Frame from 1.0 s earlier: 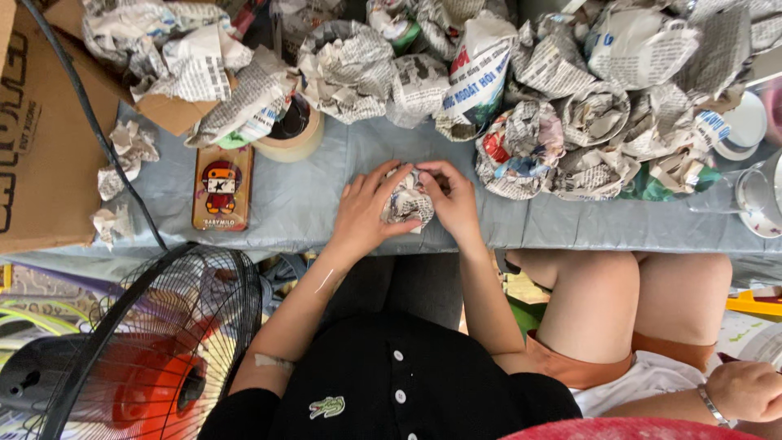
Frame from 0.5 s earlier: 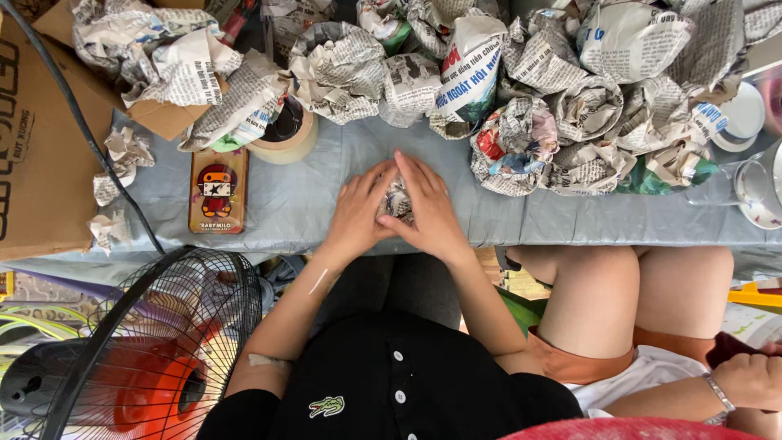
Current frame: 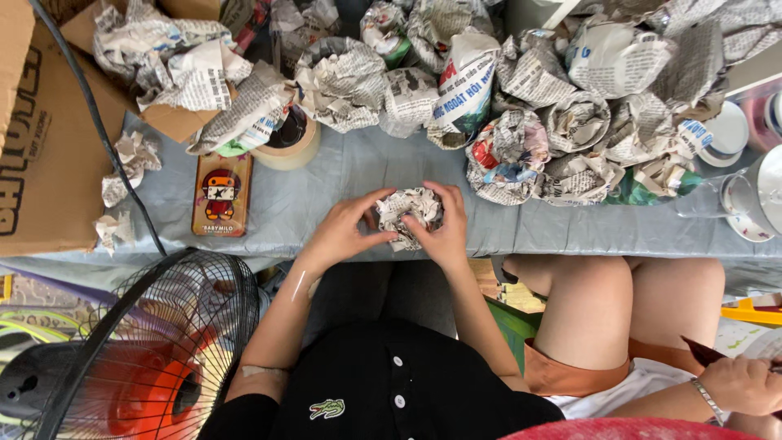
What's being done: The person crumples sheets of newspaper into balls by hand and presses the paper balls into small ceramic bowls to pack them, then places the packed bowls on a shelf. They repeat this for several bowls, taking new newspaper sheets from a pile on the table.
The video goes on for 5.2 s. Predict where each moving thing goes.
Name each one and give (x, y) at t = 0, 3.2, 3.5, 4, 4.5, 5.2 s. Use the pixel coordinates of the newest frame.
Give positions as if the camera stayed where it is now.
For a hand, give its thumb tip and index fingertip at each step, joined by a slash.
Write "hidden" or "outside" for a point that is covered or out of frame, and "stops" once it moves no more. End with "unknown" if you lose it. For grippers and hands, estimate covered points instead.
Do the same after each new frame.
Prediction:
newspaper-wrapped bowl: (408, 218) (535, 59) stops
small white dish with newspaper: hidden hidden (438, 178) (406, 180) (411, 187) (404, 199)
left hand: (395, 239)/(393, 187) (387, 196)/(395, 182) (362, 182)/(389, 174) (394, 196)/(395, 166) (392, 194)/(397, 170) (393, 192)/(397, 172)

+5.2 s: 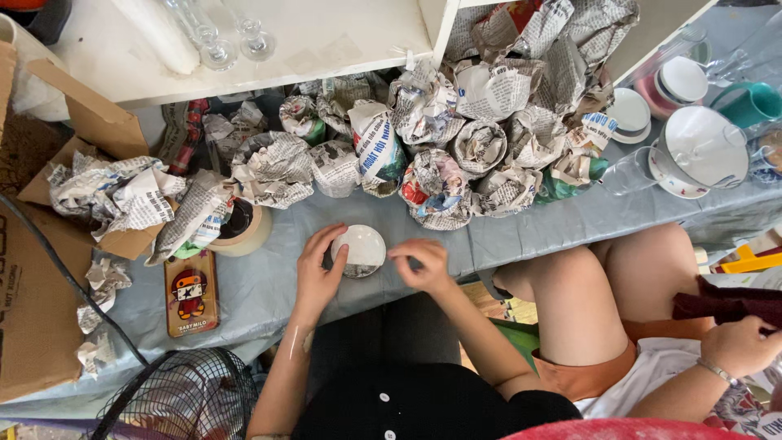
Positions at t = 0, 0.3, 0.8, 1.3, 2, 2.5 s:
cream ceramic bowl: hidden hidden outside (463, 184) (288, 269) (306, 250)
left hand: (345, 247)/(344, 229) (346, 247)/(345, 229) (346, 247)/(344, 230) (329, 246)/(336, 234) (271, 279)/(262, 258) (288, 253)/(269, 234)
right hand: (401, 249)/(395, 250) (561, 74)/(573, 58) outside (474, 213)/(479, 216) (348, 282)/(341, 245) (368, 262)/(364, 239)

